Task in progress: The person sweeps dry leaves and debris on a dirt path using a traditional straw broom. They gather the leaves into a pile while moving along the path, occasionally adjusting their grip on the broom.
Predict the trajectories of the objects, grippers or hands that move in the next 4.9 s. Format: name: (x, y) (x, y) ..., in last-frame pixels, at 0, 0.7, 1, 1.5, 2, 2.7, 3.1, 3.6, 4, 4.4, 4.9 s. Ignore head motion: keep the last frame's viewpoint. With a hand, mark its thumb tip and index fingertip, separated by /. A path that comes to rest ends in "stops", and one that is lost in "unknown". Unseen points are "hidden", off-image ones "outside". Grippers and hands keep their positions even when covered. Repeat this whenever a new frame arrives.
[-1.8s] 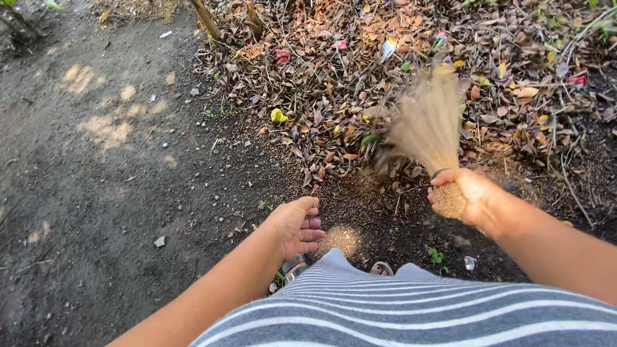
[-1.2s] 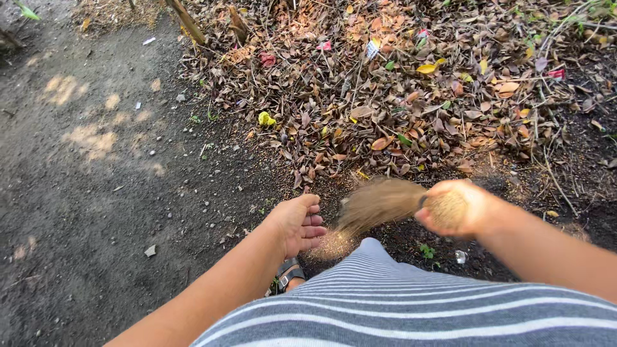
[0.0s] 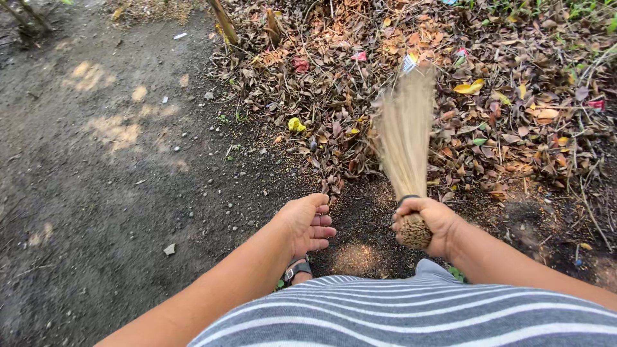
straw broom: (408, 162) (399, 157) (317, 184) (369, 147) (307, 193) (345, 151) (309, 148) (289, 151) (285, 184) (335, 132) (256, 170)
left hand: (327, 198)/(329, 211) (284, 187)/(289, 200) (286, 188)/(291, 200) (252, 182)/(260, 195) (264, 177)/(268, 190) (309, 173)/(310, 186) (300, 169)/(299, 181) (278, 166)/(278, 179) (258, 166)/(261, 178) (234, 154)/(237, 165) (208, 146)/(212, 157)
right hand: (399, 209)/(398, 209) (382, 196)/(387, 195) (334, 205)/(330, 212) (354, 185)/(359, 184) (323, 188)/(321, 200) (345, 178)/(345, 180) (306, 185)/(301, 188) (283, 186)/(281, 189) (298, 182)/(296, 193) (311, 168)/(317, 168) (268, 167)/(268, 178)

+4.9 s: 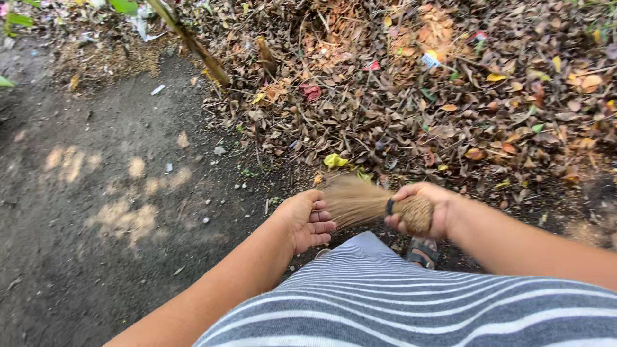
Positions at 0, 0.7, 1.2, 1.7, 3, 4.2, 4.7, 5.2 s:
straw broom: (376, 205) (326, 211) (352, 139) (334, 196) (359, 100) (254, 187) (286, 122) (254, 167)
yellow plastic wrapper: (335, 161) (343, 164) (449, 80) (484, 86) stops
left hand: (323, 194)/(325, 204) (272, 209)/(279, 221) (260, 214)/(266, 224) (251, 212)/(259, 222) (297, 159)/(302, 172) (230, 169)/(238, 179) (208, 176)/(216, 187) (202, 175)/(211, 185)
right hand: (396, 199)/(391, 210) (347, 213)/(345, 221) (345, 180)/(346, 185) (351, 195)/(355, 204) (348, 144)/(346, 148) (268, 178)/(265, 191) (273, 156)/(278, 157) (266, 155)/(269, 167)

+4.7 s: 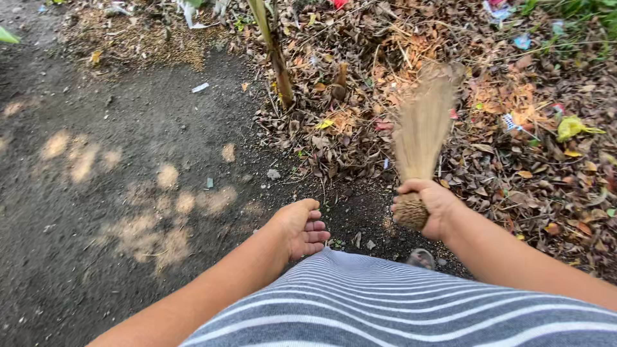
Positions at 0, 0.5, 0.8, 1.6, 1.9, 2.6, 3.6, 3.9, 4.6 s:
straw broom: (420, 152) (370, 199) (416, 142) (382, 125) (422, 97) (569, 179) (470, 202) (420, 188) (467, 240)
left hand: (317, 204)/(320, 216) (311, 202)/(315, 212) (302, 184)/(306, 196) (292, 164)/(296, 177) (357, 148)/(357, 167) (547, 222)/(536, 262) (468, 227)/(459, 238) (421, 181)/(409, 188) (476, 261)/(464, 272)
right hand: (400, 189)/(399, 190) (393, 189)/(387, 199) (403, 169)/(402, 170) (398, 135)/(396, 141) (414, 140)/(412, 138) (543, 198)/(516, 204) (491, 263)/(498, 281) (486, 279)/(491, 291) (508, 307)/(502, 310)

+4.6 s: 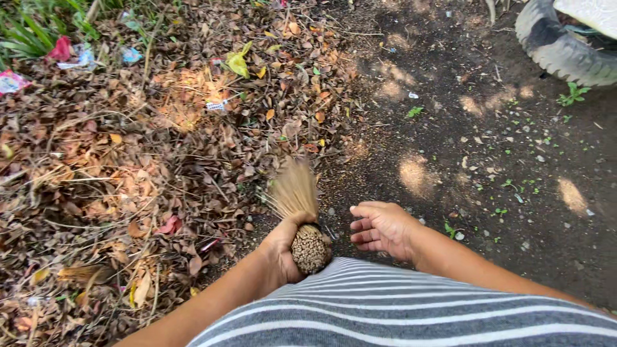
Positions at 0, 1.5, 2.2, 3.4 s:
straw broom: (300, 210) (325, 176) (332, 171) (322, 143)
left hand: (317, 214)/(323, 225) (348, 192)/(350, 202) (362, 188)/(367, 199) (327, 149)/(326, 158)
right hand: (354, 210)/(354, 210) (426, 209)/(421, 211) (415, 212)/(410, 213) (417, 173)/(413, 176)

